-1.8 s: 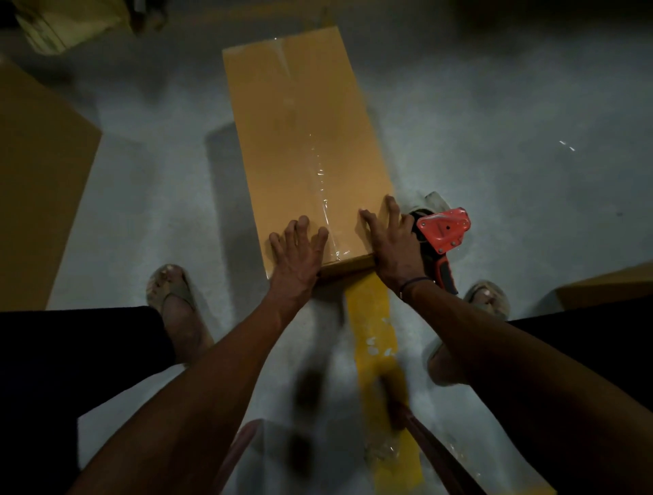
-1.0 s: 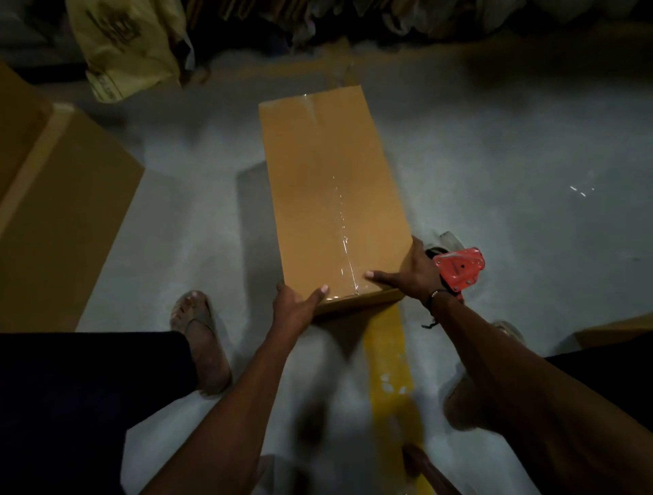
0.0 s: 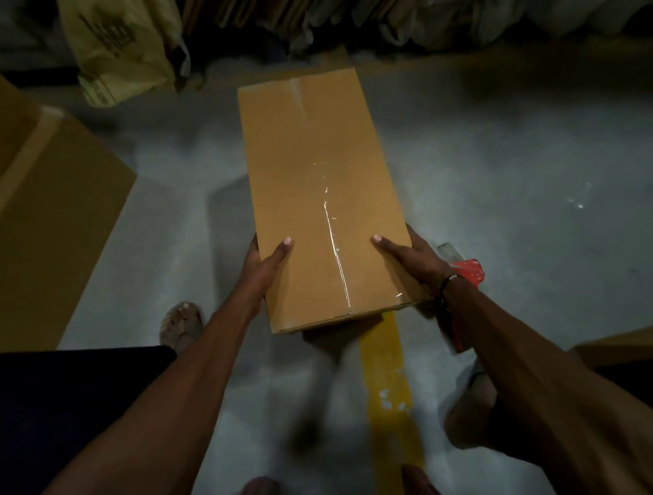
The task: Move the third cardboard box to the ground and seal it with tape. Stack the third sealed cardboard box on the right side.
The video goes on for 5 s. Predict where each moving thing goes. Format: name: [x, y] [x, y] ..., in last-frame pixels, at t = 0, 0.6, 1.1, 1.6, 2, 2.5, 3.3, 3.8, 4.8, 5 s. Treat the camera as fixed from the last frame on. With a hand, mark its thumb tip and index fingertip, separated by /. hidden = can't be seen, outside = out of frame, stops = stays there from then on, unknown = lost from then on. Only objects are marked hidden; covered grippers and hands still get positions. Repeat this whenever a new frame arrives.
left hand: [291, 237]/[273, 233] outside unknown

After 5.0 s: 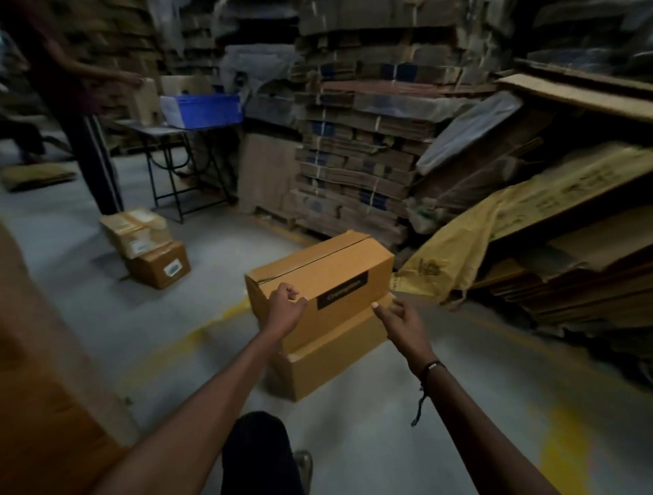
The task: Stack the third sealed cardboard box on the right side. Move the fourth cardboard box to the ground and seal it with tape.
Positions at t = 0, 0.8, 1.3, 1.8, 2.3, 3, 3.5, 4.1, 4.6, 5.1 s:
cardboard box with black Crompton label: [321, 286] [320, 281] [330, 274] [451, 304] outside outside outside [564, 483] [561, 482] outside
left hand: [305, 299]/[298, 295] [263, 271]/[240, 279] [280, 276]/[258, 270] [389, 313]/[351, 281] [548, 493]/[473, 402] [511, 470]/[480, 432] [481, 461]/[473, 437] [460, 418]/[459, 408] [537, 481]/[544, 462] outside
right hand: [372, 303]/[390, 298] [306, 286]/[340, 295] [324, 292]/[351, 299] [449, 337]/[466, 341] outside outside outside outside outside outside

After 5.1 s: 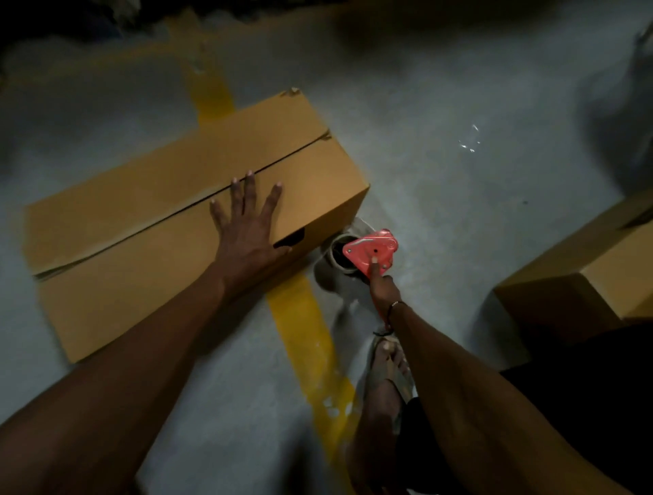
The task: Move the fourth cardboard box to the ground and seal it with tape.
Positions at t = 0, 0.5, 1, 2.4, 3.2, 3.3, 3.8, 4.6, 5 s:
red tape dispenser: [365, 255] [436, 225] [284, 109] [41, 90] outside outside [102, 221] [84, 244] [96, 243]
left hand: [292, 250]/[274, 184] [291, 293]/[274, 229] [147, 292]/[148, 261] outside outside outside outside outside/[3, 285] [7, 283]/[12, 300]
right hand: [375, 254]/[374, 287] [467, 244]/[422, 263] [435, 74]/[338, 199] [112, 79]/[132, 217] outside/[98, 264] [10, 171]/[90, 230] [130, 188]/[171, 213] [104, 207]/[166, 220] [115, 212]/[147, 200]

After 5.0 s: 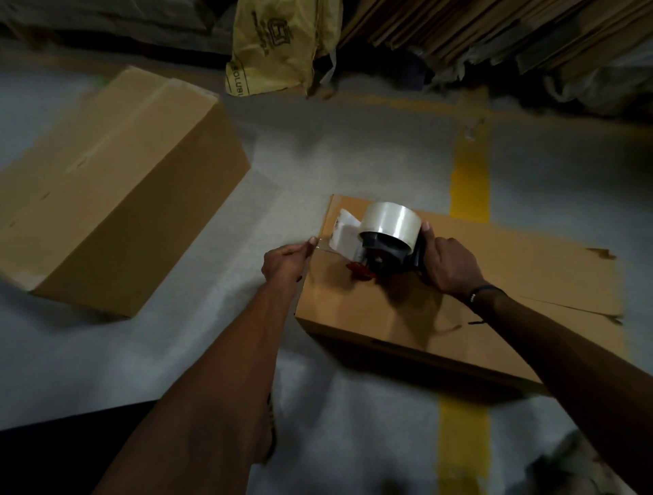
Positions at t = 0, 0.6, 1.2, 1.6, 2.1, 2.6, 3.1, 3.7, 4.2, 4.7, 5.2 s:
cardboard box with black Crompton label: [459, 291] [459, 291] [459, 291] [453, 293] [446, 290] [444, 290] [421, 287] stops
red tape dispenser: [382, 243] [380, 242] [445, 260] [479, 267] [477, 268] [619, 297] [617, 294] outside outside outside outside
left hand: [317, 238]/[308, 249] [319, 248]/[319, 243] [328, 242]/[320, 245] [349, 251]/[322, 231] [471, 315]/[457, 293] [475, 314]/[448, 264] [627, 364]/[588, 319] [633, 362]/[576, 293] outside/[590, 271] outside/[610, 274] outside/[616, 269]
right hand: [423, 233]/[429, 231] [423, 225]/[421, 269] [493, 241]/[482, 258] [532, 247]/[527, 282] [529, 253]/[533, 285] outside outside outside outside outside outside

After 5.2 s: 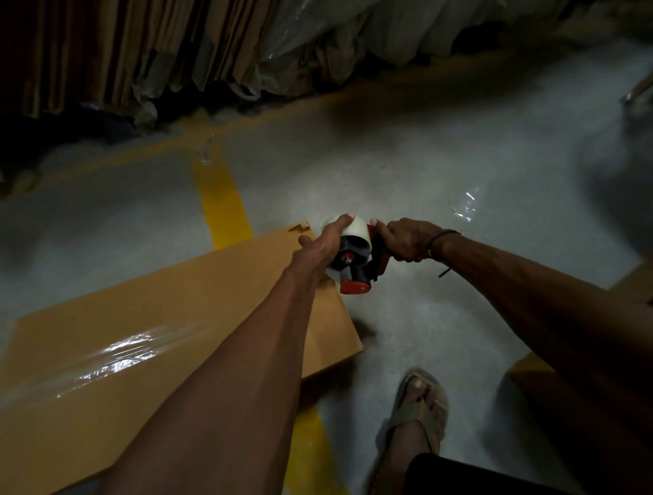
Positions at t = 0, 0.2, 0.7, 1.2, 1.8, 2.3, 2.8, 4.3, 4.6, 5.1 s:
cardboard box with black Crompton label: [173, 352] [173, 352] [173, 352] [173, 352] [173, 352] [173, 352] [173, 352] [191, 377] [181, 371] [185, 353]
red tape dispenser: [357, 255] [360, 253] [374, 258] [368, 275] [376, 275] stops
left hand: [356, 204]/[318, 233] [357, 216]/[309, 238] [320, 275]/[320, 273] [315, 288]/[317, 262] [317, 291]/[319, 266] [316, 291]/[319, 265] [333, 292]/[315, 260] [180, 443]/[87, 457] [138, 442]/[68, 418] [188, 494]/[133, 458]
right hand: [371, 221]/[392, 254] [379, 221]/[397, 252] [390, 288]/[396, 288] [382, 308]/[384, 307] [341, 248]/[336, 270] [334, 273]/[335, 286] [298, 251]/[330, 248] [305, 345]/[347, 324] [262, 432]/[324, 419] [281, 431]/[313, 398]

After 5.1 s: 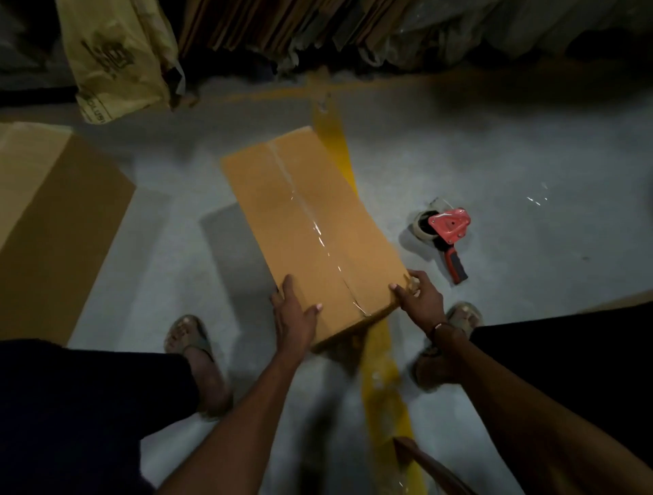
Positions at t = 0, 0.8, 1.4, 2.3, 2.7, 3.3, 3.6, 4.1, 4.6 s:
cardboard box with black Crompton label: [314, 235] [339, 223] stops
red tape dispenser: [444, 230] [442, 229] [442, 228] [422, 176] [375, 210] [375, 217] [390, 212] [372, 227] [343, 235]
left hand: [320, 306]/[289, 278] [392, 279]/[391, 259] [402, 288]/[391, 259] [329, 263]/[323, 262] [292, 281]/[331, 313] [290, 294]/[323, 297] [279, 256]/[331, 284] [290, 298]/[297, 294] [280, 288]/[276, 277]
right hand: [388, 284]/[406, 277] [444, 239]/[447, 254] [442, 229]/[451, 250] [516, 177]/[440, 229] [465, 238]/[385, 291] [421, 246]/[368, 300] [433, 242]/[380, 288] [410, 252]/[379, 302] [383, 244]/[369, 303]

